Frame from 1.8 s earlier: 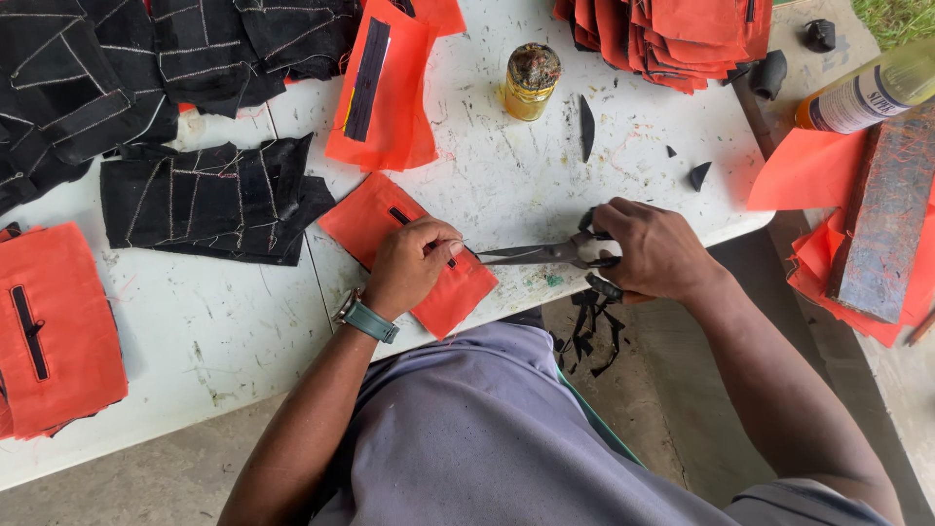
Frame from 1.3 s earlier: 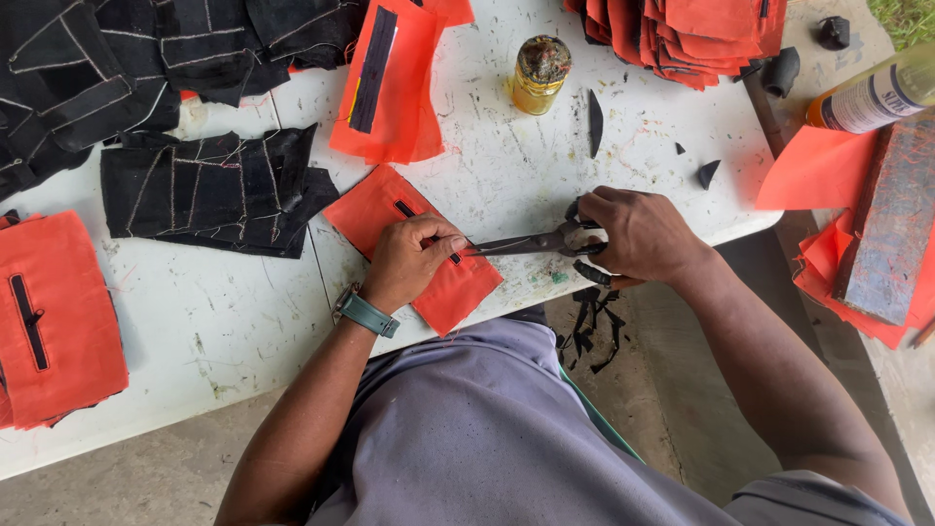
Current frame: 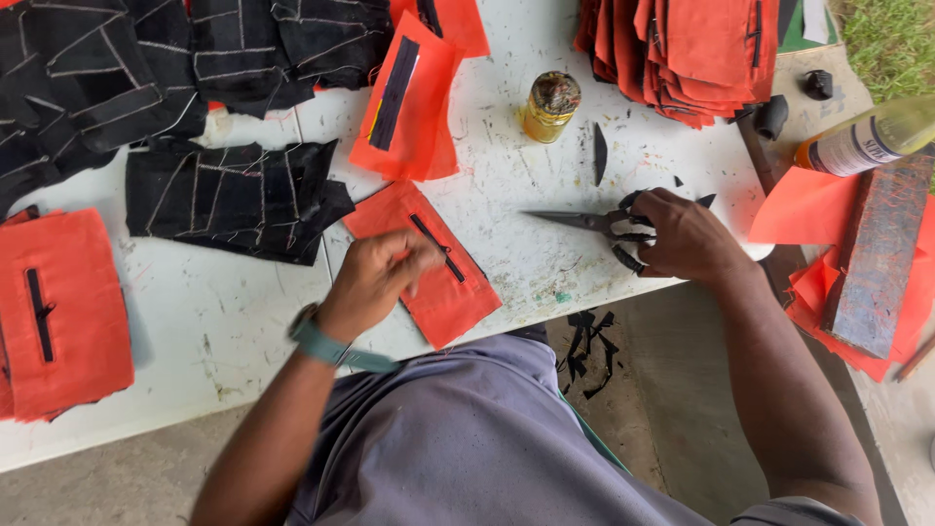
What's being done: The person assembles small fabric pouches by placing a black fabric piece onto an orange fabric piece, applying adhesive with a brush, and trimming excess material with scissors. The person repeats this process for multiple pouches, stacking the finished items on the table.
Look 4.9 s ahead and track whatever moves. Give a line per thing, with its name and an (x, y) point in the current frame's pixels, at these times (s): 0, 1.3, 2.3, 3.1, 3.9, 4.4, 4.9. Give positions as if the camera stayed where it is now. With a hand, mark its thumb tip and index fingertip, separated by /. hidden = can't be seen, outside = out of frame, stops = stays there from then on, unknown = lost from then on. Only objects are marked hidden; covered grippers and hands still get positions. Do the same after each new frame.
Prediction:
black-handled scissors: (606, 224) (625, 225) stops
orange zippered pouch panel with black backing: (427, 263) (53, 275) (62, 308) stops
black stitched patchwork piece: (231, 197) (231, 197) (298, 139) (406, 210) (431, 281) stops
orange fabric piece with zipper: (408, 99) (408, 99) (408, 99) (408, 99) (434, 82) (435, 93) (439, 93)
left hand: (426, 255)/(429, 265) outside (242, 207)/(235, 162) (306, 215)/(298, 190) (381, 140)/(377, 143) (427, 155)/(383, 117) (417, 153)/(393, 126)
right hand: (646, 255)/(635, 216) (333, 257)/(320, 219) (394, 162)/(378, 154) (531, 231)/(518, 164) (386, 173)/(391, 127) (434, 138)/(437, 117) (438, 127)/(446, 113)

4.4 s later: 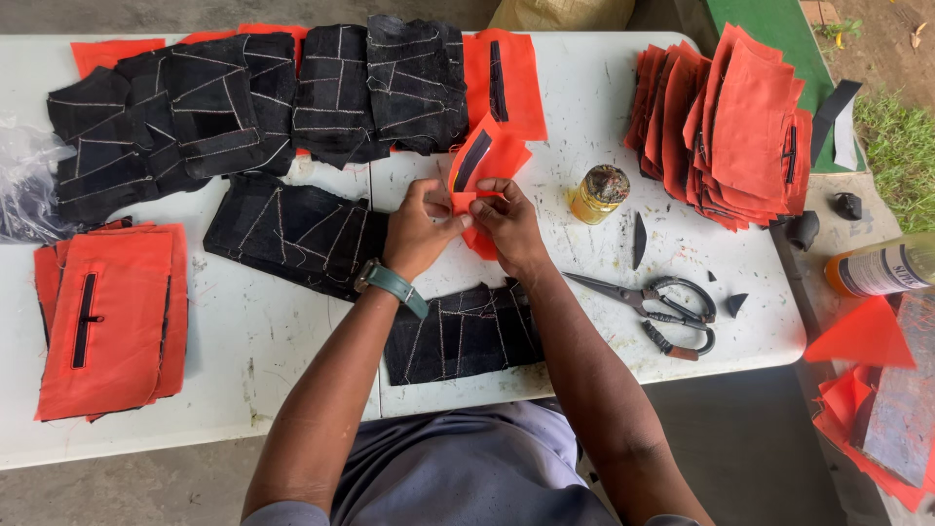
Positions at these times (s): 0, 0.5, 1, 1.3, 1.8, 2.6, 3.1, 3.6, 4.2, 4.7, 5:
orange fabric piece with zipper: (484, 168) (487, 168) (479, 177) (508, 183) (672, 173) (521, 272) (511, 280) (463, 304) (464, 314) stops
orange fabric piece with zipper: hidden hidden (468, 208) (470, 207) (474, 211) (447, 195) stops
left hand: (469, 219)/(434, 183) (460, 216)/(442, 191) (438, 201)/(445, 190) (466, 212)/(466, 199) (457, 224)/(451, 190) (456, 260)/(473, 248) (446, 275)/(444, 293) (400, 321)/(416, 313) (404, 337)/(378, 290) (405, 353)/(371, 292) (406, 356)/(368, 293)
right hand: (476, 205)/(480, 188) (481, 196)/(489, 185) (513, 180)/(519, 172) (552, 169)/(560, 159) (729, 150)/(747, 132) (610, 253)/(637, 214) (603, 257)/(599, 248) (548, 302)/(541, 292) (536, 322)/(547, 294) stops

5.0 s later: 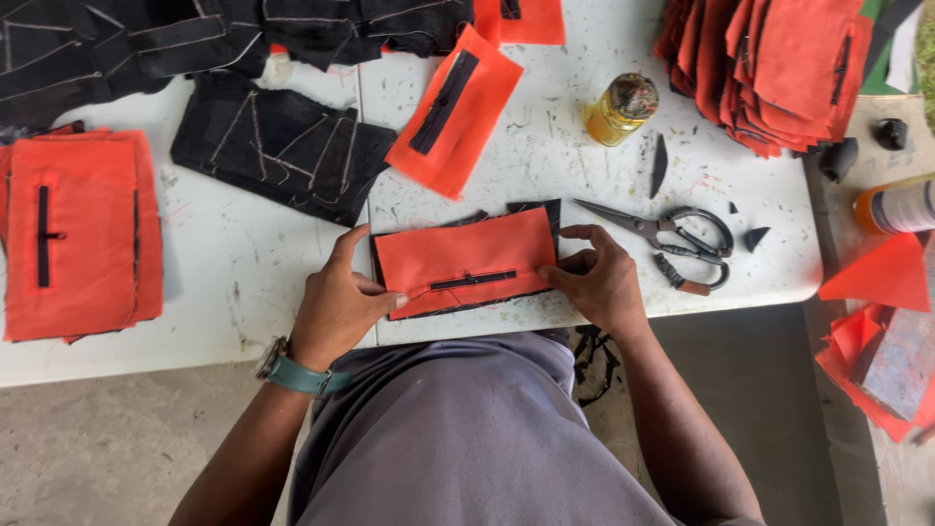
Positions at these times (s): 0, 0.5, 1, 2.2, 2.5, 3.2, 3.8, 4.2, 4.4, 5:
black stitched patchwork piece: (467, 267) (467, 267) (467, 267) (467, 267) (467, 267) (467, 267) (467, 267) (467, 267) (503, 252) (619, 296)
orange fabric piece with zipper: (466, 263) (463, 262) (463, 260) (464, 253) (465, 251) (467, 248) (472, 251) (465, 254) (463, 262) (506, 245)
left hand: (401, 298)/(360, 225) (398, 298)/(362, 223) (401, 302)/(367, 230) (397, 286)/(361, 219) (397, 281)/(363, 215) (404, 313)/(425, 285) (389, 324)/(411, 278) (370, 344)/(391, 291) (385, 354)/(394, 310) (405, 255)/(377, 215)
right hand: (542, 271)/(565, 234) (539, 275)/(563, 238) (539, 271)/(562, 237) (541, 268)/(561, 238) (540, 265)/(560, 235) (538, 297)/(518, 274) (570, 314)/(528, 280) (581, 325)/(556, 278) (558, 344)/(549, 287) (612, 259)/(631, 207)

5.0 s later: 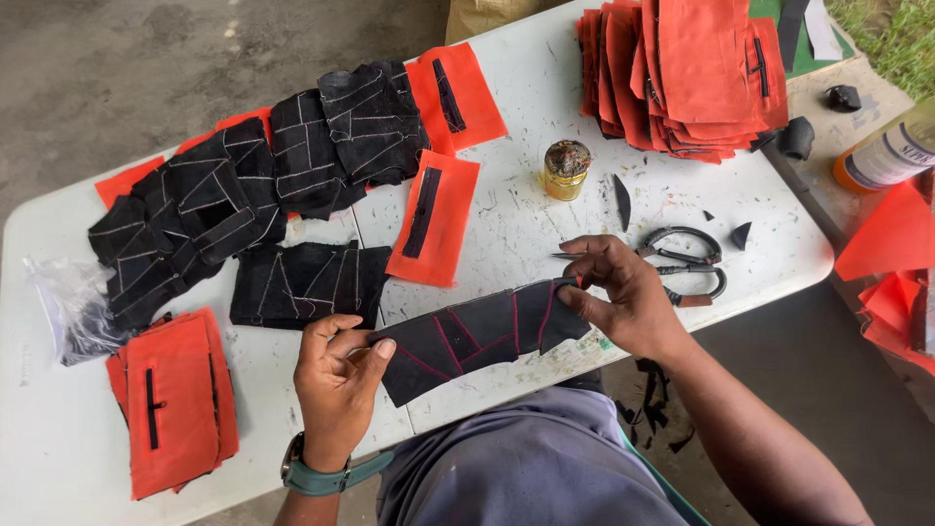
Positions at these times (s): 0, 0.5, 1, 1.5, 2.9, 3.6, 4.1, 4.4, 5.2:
black stitched patchwork piece: (479, 336) (498, 296) (487, 331) (472, 334) (458, 319) stops
orange fabric piece with zipper: (476, 312) (499, 287) (486, 329) (476, 334) (465, 316) (460, 322) stops
left hand: (386, 343)/(359, 318) (414, 341)/(408, 327) (462, 317)/(449, 295) (447, 308)/(436, 308) (437, 297)/(423, 295) (404, 313)/(386, 296) (407, 312)/(373, 307) (404, 307)/(384, 289) (480, 315)/(478, 311)
right hand: (564, 300)/(563, 253) (581, 285)/(582, 274) (489, 311)/(474, 286) (483, 305)/(482, 293) (447, 324)/(444, 312) (441, 343)/(424, 312) (438, 369)/(401, 345) (454, 381)/(412, 368) (503, 301)/(497, 280)

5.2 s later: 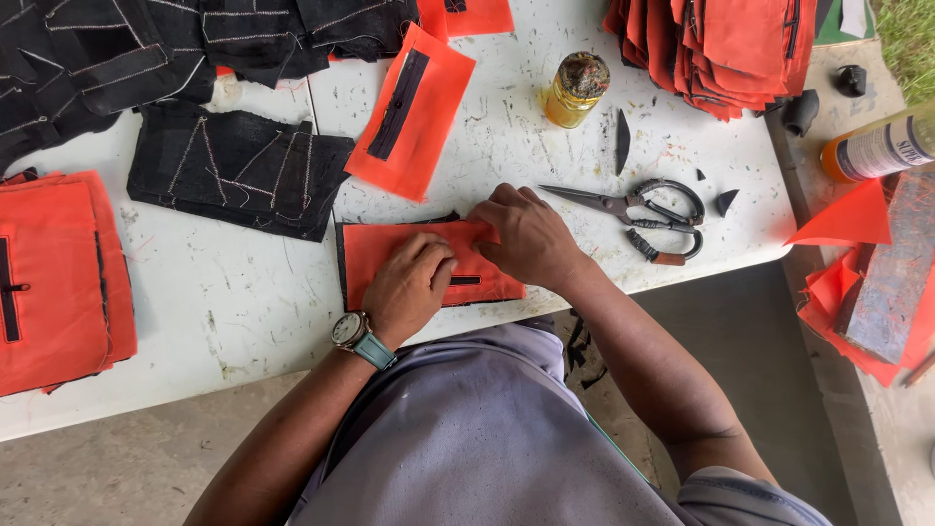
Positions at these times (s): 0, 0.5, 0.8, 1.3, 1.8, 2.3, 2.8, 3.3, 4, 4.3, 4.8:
black-handled scissors: (624, 206) (624, 206) (624, 206) (624, 206) (624, 206) (624, 206) (624, 206) (624, 206) (680, 202) stops
small yellow glue jar: (576, 89) (576, 89) (576, 89) (576, 89) (576, 89) (576, 89) (576, 89) (576, 89) (576, 89) (594, 110) (530, 155)
left hand: (451, 262)/(449, 255) (455, 265)/(450, 255) (445, 273)/(462, 247) (461, 292)/(502, 273) (506, 295)/(510, 280) (515, 294)/(511, 233) (457, 277)/(447, 236) (413, 314)/(352, 244) (440, 296)/(383, 231) (492, 275)/(493, 227) (500, 260)/(505, 224)
right hand: (480, 249)/(478, 224) (501, 224)/(516, 203) (496, 227)/(516, 208) (498, 235)/(512, 210) (497, 233)/(511, 212) (517, 211)/(517, 199) (484, 284)/(469, 234) (471, 294)/(488, 227) (591, 222)/(603, 190) (570, 149)/(614, 73) (536, 191)/(531, 126)

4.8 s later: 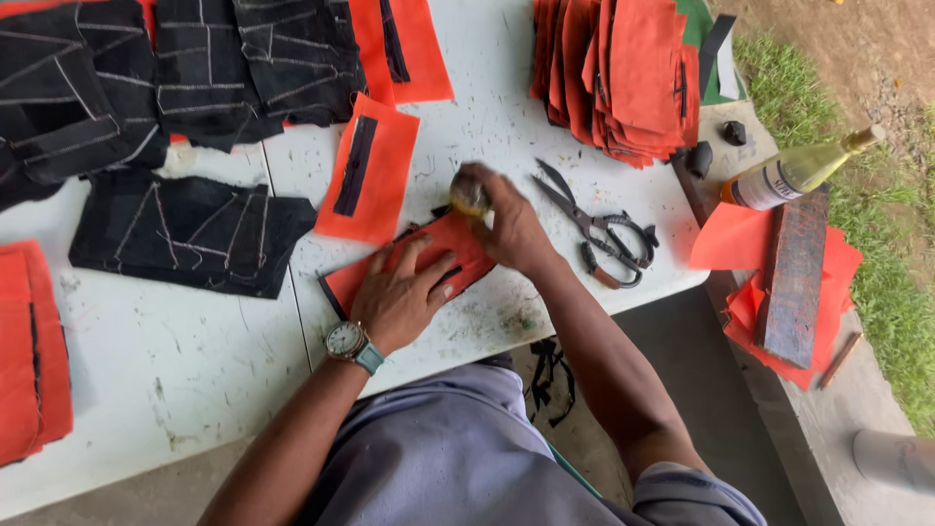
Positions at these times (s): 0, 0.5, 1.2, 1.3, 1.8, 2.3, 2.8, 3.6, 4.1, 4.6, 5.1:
black stitched patchwork piece: (408, 270) (408, 270) (408, 270) (408, 270) (408, 270) (433, 253) (496, 258) (464, 246) stops
orange fabric piece with zipper: (409, 272) (409, 272) (409, 272) (409, 272) (409, 272) (433, 257) (498, 260) (467, 247) stops
small yellow glue jar: (469, 196) (476, 214) (494, 237) (476, 199) (478, 202) (516, 234) (511, 164) (540, 297) (488, 160) (491, 188) (514, 251)
left hand: (450, 292)/(451, 259) (450, 294)/(452, 258) (449, 290)/(451, 257) (449, 292)/(452, 258) (450, 292)/(452, 257) (452, 278)/(450, 242) (468, 320)/(469, 252) (467, 334)/(452, 236) (466, 337)/(461, 239) (470, 336)/(459, 235) (469, 329)/(451, 231)
right hand: (476, 227)/(467, 173) (483, 242)/(471, 192) (489, 261)/(480, 207) (468, 223)/(464, 167) (471, 224)/(455, 167) (507, 264)/(494, 206) (494, 190)/(493, 136) (530, 323)/(540, 270) (481, 177)/(487, 120) (482, 202)/(481, 149) (507, 273)/(512, 218)

